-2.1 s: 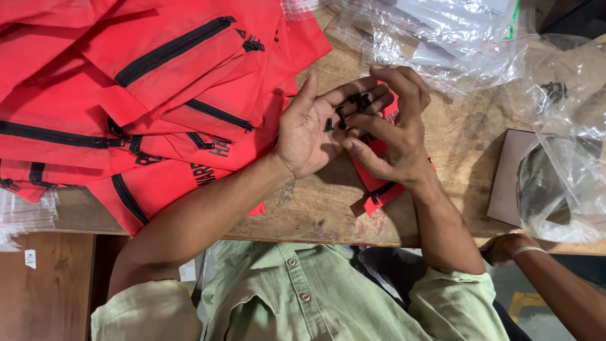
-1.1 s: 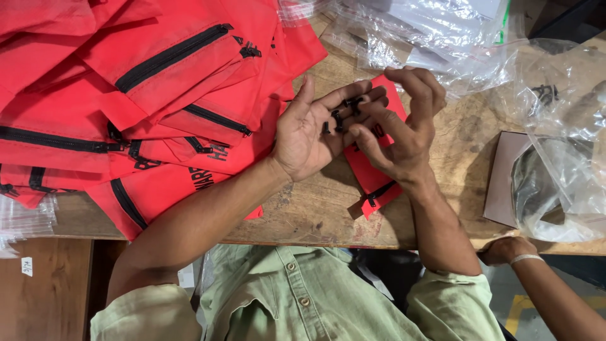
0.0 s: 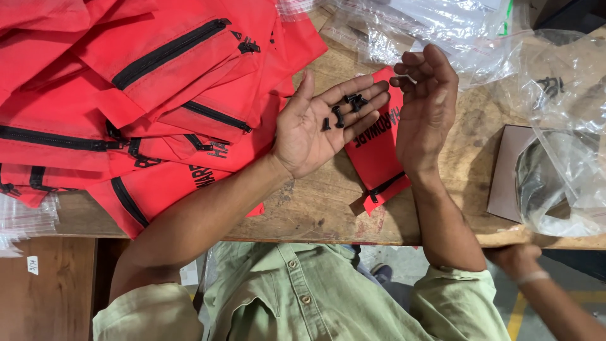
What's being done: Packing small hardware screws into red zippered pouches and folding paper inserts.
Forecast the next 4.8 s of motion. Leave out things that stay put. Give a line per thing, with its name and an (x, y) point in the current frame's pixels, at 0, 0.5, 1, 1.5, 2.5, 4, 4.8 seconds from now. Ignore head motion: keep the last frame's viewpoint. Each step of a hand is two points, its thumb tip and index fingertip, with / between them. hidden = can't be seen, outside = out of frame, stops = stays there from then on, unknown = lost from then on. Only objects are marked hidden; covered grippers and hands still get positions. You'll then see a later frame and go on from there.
bunch of small black screws: (347, 107) (347, 108) (350, 107) (383, 130) (439, 170) (438, 174) (433, 176)
red zippered HARDWARE pouch: (379, 144) (379, 144) (379, 144) (379, 144) (400, 146) (391, 142) (389, 140)
left hand: (302, 72)/(371, 77) (302, 70)/(372, 78) (314, 71)/(376, 75) (397, 127)/(441, 124) (391, 188)/(393, 164) (388, 183)/(380, 176) (387, 183)/(379, 177)
right hand: (442, 96)/(429, 54) (441, 93)/(431, 54) (428, 94)/(390, 77) (409, 126)/(388, 109) (503, 181)/(451, 137) (505, 193)/(447, 142) (433, 190)/(444, 143)

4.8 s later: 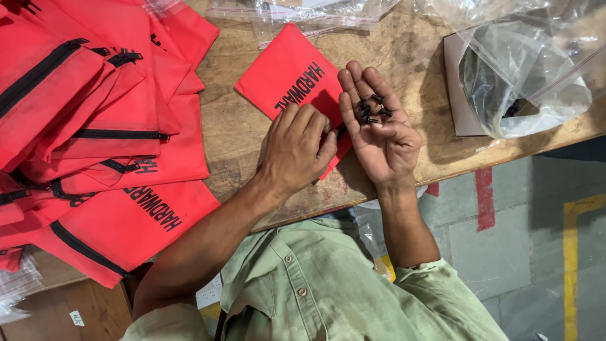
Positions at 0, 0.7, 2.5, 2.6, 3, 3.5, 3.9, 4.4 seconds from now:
bunch of small black screws: (371, 109) (372, 112) (370, 112) (370, 113) (371, 114) (360, 139) (354, 149) hidden
red zippered HARDWARE pouch: (295, 87) (296, 87) (293, 90) (293, 90) (293, 90) (297, 92) (338, 108) (361, 110)
left hand: (333, 135)/(322, 131) (333, 135)/(322, 132) (327, 129)/(317, 122) (327, 129)/(317, 122) (327, 128)/(317, 121) (329, 122)/(317, 118) (348, 136)/(337, 130) (325, 104)/(309, 104)
right hand: (376, 123)/(369, 70) (382, 131)/(369, 71) (427, 98)/(366, 71) (428, 98)/(366, 71) (426, 98)/(367, 72) (390, 115)/(348, 113) (391, 106)/(354, 103) (396, 65)/(336, 64)

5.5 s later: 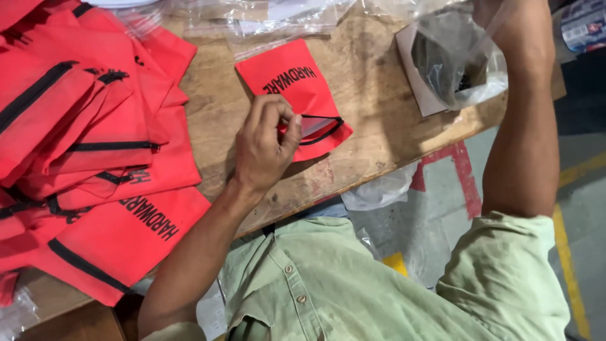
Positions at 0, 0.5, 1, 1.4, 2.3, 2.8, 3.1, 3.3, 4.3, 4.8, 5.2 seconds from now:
red zippered HARDWARE pouch: (295, 97) (295, 91) (291, 91) (287, 89) (281, 94) (292, 99) (281, 94) (277, 91) (285, 98) stops
left hand: (298, 114)/(287, 113) (303, 120)/(292, 115) (302, 120)/(291, 112) (297, 112)/(286, 109) (278, 130)/(279, 118) (277, 128)/(269, 122) (292, 155)/(284, 139) (282, 149)/(282, 135) (270, 155)/(267, 135) (263, 154)/(261, 131) (258, 154)/(253, 132)

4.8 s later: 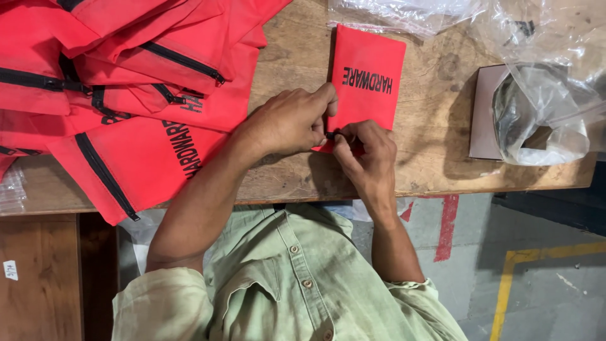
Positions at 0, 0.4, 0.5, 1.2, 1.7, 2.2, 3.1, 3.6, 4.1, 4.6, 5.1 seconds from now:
red zippered HARDWARE pouch: (365, 85) (360, 83) (359, 84) outside hidden hidden hidden hidden hidden hidden hidden
left hand: (319, 132)/(328, 108) (314, 130)/(319, 106) (313, 130)/(319, 105) (344, 177)/(356, 160) (346, 171)/(360, 153) (353, 179)/(368, 157) (368, 165)/(360, 162) (371, 156)/(357, 155) (376, 149)/(372, 149) (373, 45)/(377, 33) outside
right hand: (341, 138)/(347, 136) (403, 136)/(406, 139) (396, 133)/(412, 129) outside unknown

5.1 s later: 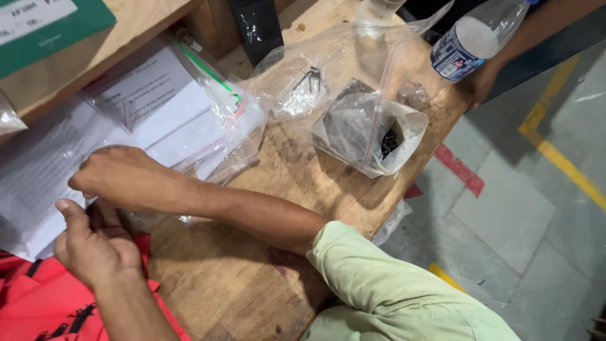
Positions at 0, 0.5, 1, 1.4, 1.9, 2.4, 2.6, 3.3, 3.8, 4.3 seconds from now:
white printed Swoon paper insert: (43, 170) (8, 184) outside outside outside outside outside (161, 147) (103, 199) (99, 177)
left hand: (61, 203)/(75, 194) (73, 205)/(50, 199) (23, 210)/(13, 205) (23, 217)/(15, 210) (8, 218)/(22, 209) (9, 221)/(10, 210) (26, 214)/(46, 210) outside (47, 213)/(7, 191) (119, 205)/(119, 177)
right hand: (90, 192)/(91, 182) (77, 197)/(75, 191) (15, 211)/outside (3, 205)/(3, 206) (16, 209)/outside (23, 217)/(8, 229) outside (171, 22)/(154, 27) (52, 22)/outside (138, 58)/(140, 44)

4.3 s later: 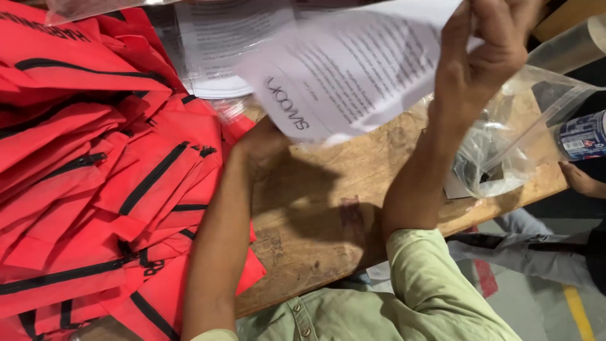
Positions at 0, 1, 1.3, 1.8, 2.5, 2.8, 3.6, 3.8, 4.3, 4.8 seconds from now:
white printed Swoon paper insert: (355, 71) (363, 179) (368, 183) (354, 187) (341, 187) (340, 184) (338, 184) (338, 184) (365, 189) (350, 184)
left hand: (305, 104)/(310, 86) (300, 170)/(307, 151) (305, 175)/(301, 159) (325, 155)/(324, 146) (377, 188)/(367, 192) (381, 195)/(371, 197) (382, 192)/(368, 196) (374, 182)/(369, 192) (343, 163)/(328, 161) (311, 182)/(299, 161)
right hand: (462, 7)/outside (427, 189)/(434, 163) (412, 209)/(411, 199) (392, 217)/(388, 197) (366, 229)/(387, 185) (367, 220)/(385, 185) (388, 218)/(372, 189) (386, 222)/(378, 185) (402, 210)/(403, 194) (378, 209)/(375, 195)

